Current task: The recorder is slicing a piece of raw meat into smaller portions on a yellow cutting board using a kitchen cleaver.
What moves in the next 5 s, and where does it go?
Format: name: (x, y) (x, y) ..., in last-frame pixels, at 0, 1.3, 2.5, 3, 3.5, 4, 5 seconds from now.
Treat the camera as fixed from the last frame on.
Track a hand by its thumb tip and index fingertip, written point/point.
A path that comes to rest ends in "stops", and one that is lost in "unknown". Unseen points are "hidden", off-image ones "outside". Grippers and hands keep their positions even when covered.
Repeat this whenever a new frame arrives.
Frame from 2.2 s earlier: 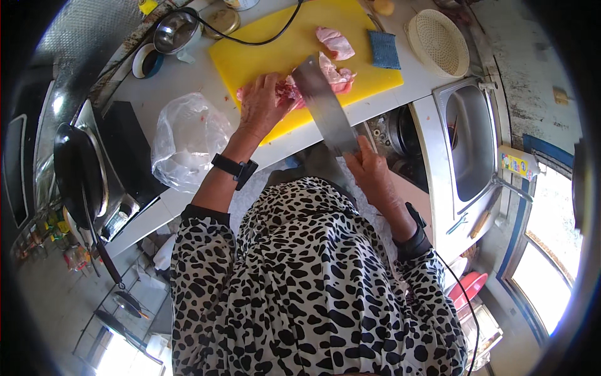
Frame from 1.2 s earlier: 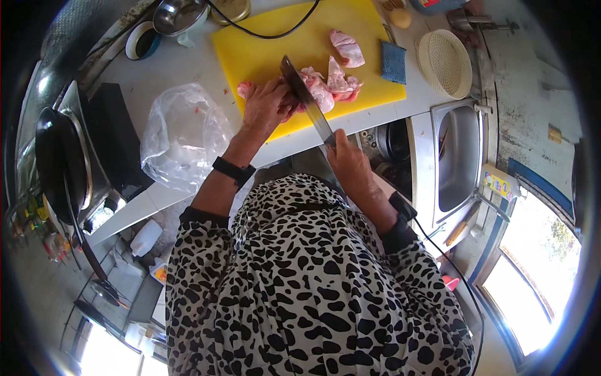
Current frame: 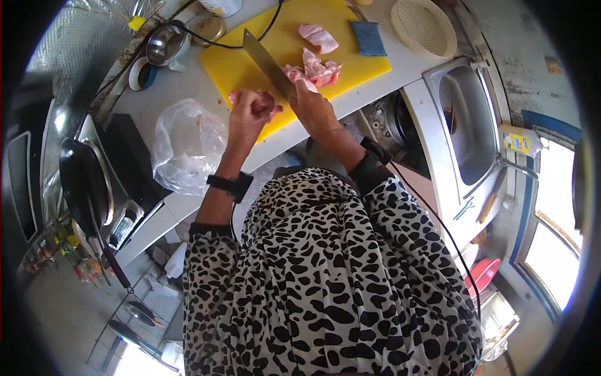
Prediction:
steel cleaver with wooden handle: (270, 68) (291, 80) (312, 65) (281, 100) (279, 107) (284, 105) (228, 84)
dark red lean meat chunk: (257, 102) (261, 92) (258, 88) (258, 116) (259, 117) (259, 117) (260, 124)
left hand: (268, 111)/(265, 102) (258, 117)/(256, 97) (246, 87)/(250, 76) (255, 129)/(240, 120) (261, 118)/(242, 104) (259, 121)/(242, 104) (258, 109)/(251, 103)
right hand: (294, 96)/(299, 91) (324, 119)/(332, 109) (343, 111)/(348, 107) (317, 140)/(323, 127) (315, 146)/(318, 132) (315, 139)/(318, 126) (261, 111)/(264, 106)

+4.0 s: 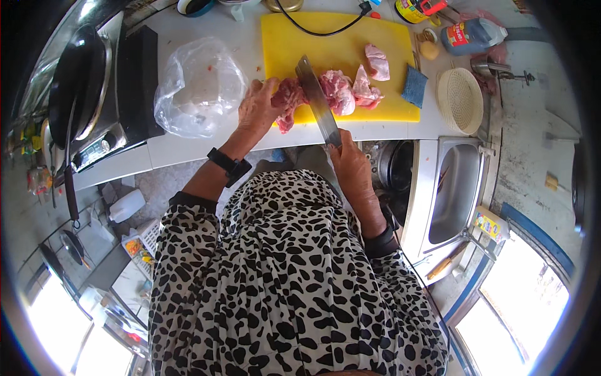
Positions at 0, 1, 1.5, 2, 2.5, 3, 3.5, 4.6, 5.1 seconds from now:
steel cleaver with wooden handle: (318, 103) (275, 56) (335, 59) (398, 105) (427, 107) (426, 89) (427, 83) (422, 86) (416, 86)
dark red lean meat chunk: (286, 102) (282, 108) (278, 91) (277, 60) (313, 55) (313, 55) (313, 55) (287, 51) (287, 65)
small red and pink meat piece: hidden (304, 84) (304, 84) (304, 84) (304, 84) (305, 87) (301, 44) (357, 51) (357, 51)
left hand: (284, 105)/(276, 81) (285, 94)/(283, 84) (270, 76)/(263, 68) (281, 46)/(265, 36) (288, 61)/(273, 39) (293, 96)/(289, 83) (295, 39)/(287, 40) (284, 48)/(288, 41) (288, 76)/(288, 62)
right hand: (332, 147)/(339, 137) (293, 97)/(297, 94) (337, 106)/(341, 103) (389, 146)/(389, 148) (419, 145)/(418, 144) (425, 126)/(424, 127) (429, 120)/(428, 121) (421, 122)/(421, 123) (417, 125)/(417, 124)

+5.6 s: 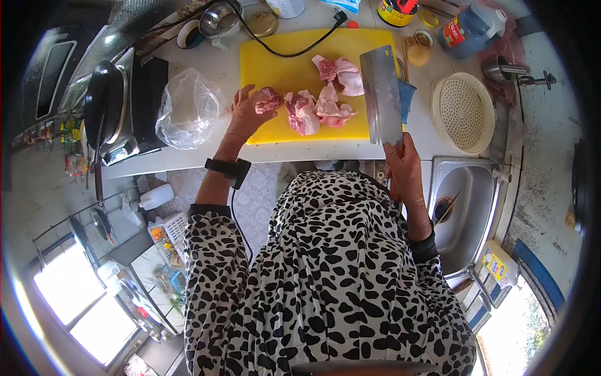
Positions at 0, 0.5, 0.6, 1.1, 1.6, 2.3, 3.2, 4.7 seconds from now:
steel cleaver with wooden handle: (382, 97) (391, 105) (393, 104) (396, 102) (398, 107) (396, 102) (365, 125) (393, 111)
ragged triangular fatty meat piece: (333, 107) (333, 107) (333, 107) (333, 107) (334, 106) (241, 119) (203, 104) (209, 114)
left hand: (270, 113)/(265, 94) (261, 98)/(260, 91) (256, 94)/(254, 90) (309, 121)/(314, 100) (334, 115)/(338, 110) (240, 121)/(246, 112) (203, 96)/(205, 94) (300, 111)/(312, 105)
right hand: (385, 144)/(387, 141) (392, 151)/(394, 149) (393, 151)/(395, 149) (396, 149)/(398, 148) (397, 153)/(400, 153) (400, 146)/(400, 142) (357, 172)/(362, 170) (392, 162)/(394, 156)

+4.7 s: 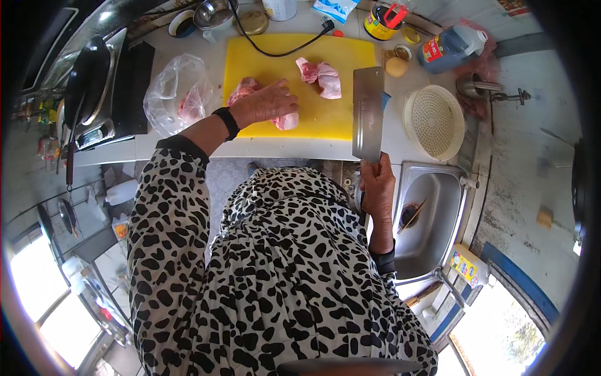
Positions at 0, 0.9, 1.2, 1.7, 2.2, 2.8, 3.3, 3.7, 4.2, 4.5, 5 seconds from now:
steel cleaver with wooden handle: (368, 115) (344, 98) (333, 108) (322, 112) (352, 118) (394, 122) (393, 98) (388, 101) (387, 99) (386, 93) (357, 103)
thick marbled meat chunk: (285, 112) (188, 92) (179, 89) (189, 80) (186, 80) (181, 79) stops
small red and pink meat piece: (307, 70) (307, 70) (307, 70) (307, 70) (307, 70) (309, 78) (300, 99) (291, 93) (276, 88) (187, 83) (188, 82)
left hand: (277, 109)/(290, 105) (187, 92)/(193, 87) (178, 82)/(185, 83) (186, 86)/(184, 72) (216, 70)/(218, 58) (305, 81)/(309, 76) (300, 94)/(301, 88) (300, 86)/(298, 89) (271, 77)/(279, 82) (189, 87)/(198, 81) (186, 97)/(188, 92)
right hand: (363, 162)/(366, 157) (340, 144)/(346, 134) (323, 154)/(327, 151) (310, 156)/(315, 155) (332, 162)/(338, 165) (380, 163)/(383, 164) (386, 139)/(387, 142) (382, 142)/(383, 143) (381, 141)/(382, 140) (381, 135)/(386, 141) (351, 145)/(354, 151)

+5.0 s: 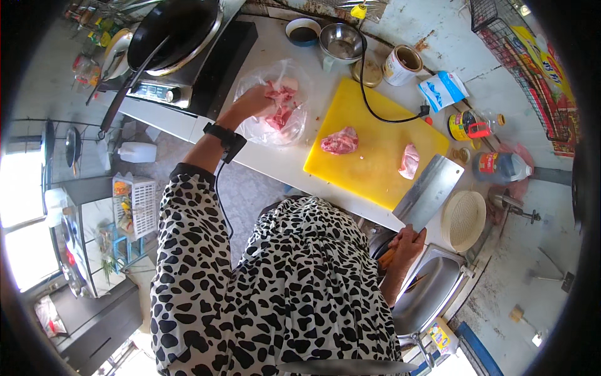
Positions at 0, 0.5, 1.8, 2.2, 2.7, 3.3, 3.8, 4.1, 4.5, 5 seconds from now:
steel cleaver with wooden handle: (428, 193) (421, 202) (447, 213) (448, 222) (447, 223) (445, 209) (440, 191) (435, 185) (442, 187) (443, 193)
dark red lean meat chunk: (340, 141) (340, 141) (340, 141) (340, 141) (340, 141) (340, 141) (342, 140) (350, 159) (369, 159) (367, 159)
pale pink oblong meat piece with skin: (409, 162) (409, 162) (396, 177) (392, 179) (401, 168) (409, 144) stops
left hand: (274, 107)/(276, 101) (296, 97)/(303, 87) (397, 160)/(398, 150) (397, 178)/(390, 168) (405, 159)/(403, 159) (374, 110)/(372, 105) (340, 154)/(331, 143) (344, 163)/(344, 154) (347, 193)/(357, 190) (353, 160)/(363, 150)
right hand: (411, 224)/(410, 229) (395, 231)/(395, 236) (428, 240)/(428, 242) (428, 246)/(428, 247) (427, 246)/(426, 248) (424, 235)/(424, 237) (422, 221)/(423, 222) (420, 217)/(421, 219) (426, 218)/(425, 219) (428, 223)/(427, 225)

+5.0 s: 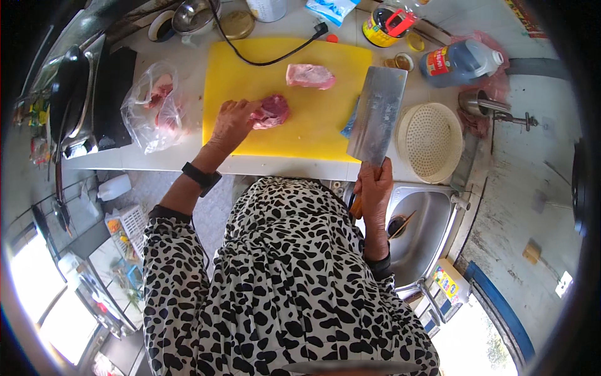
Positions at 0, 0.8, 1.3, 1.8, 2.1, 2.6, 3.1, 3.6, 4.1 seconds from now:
steel cleaver with wooden handle: (377, 117) (382, 120) (369, 122) (460, 188) (465, 209) (406, 139) (343, 111) (346, 107) (352, 111)
dark red lean meat chunk: (269, 112) (268, 104) (233, 74) (241, 79) stops
pale pink oblong meat piece with skin: (310, 76) (310, 76) (310, 76) (310, 76) (315, 75) (299, 97) (291, 109) (300, 109) (284, 116)
left hand: (254, 119)/(259, 105) (260, 108)/(259, 98) (218, 83)/(217, 66) (273, 82)/(284, 64) (313, 79)/(322, 62) (303, 102)/(303, 88) (273, 119)/(262, 100) (289, 118)/(281, 110) (274, 116)/(271, 103)
right hand: (366, 161)/(367, 163) (365, 166)/(369, 163) (352, 173)/(357, 169) (422, 219)/(424, 222) (431, 240)/(440, 237) (385, 188)/(390, 185) (346, 167)/(353, 153) (341, 163)/(349, 150) (343, 164)/(348, 154)

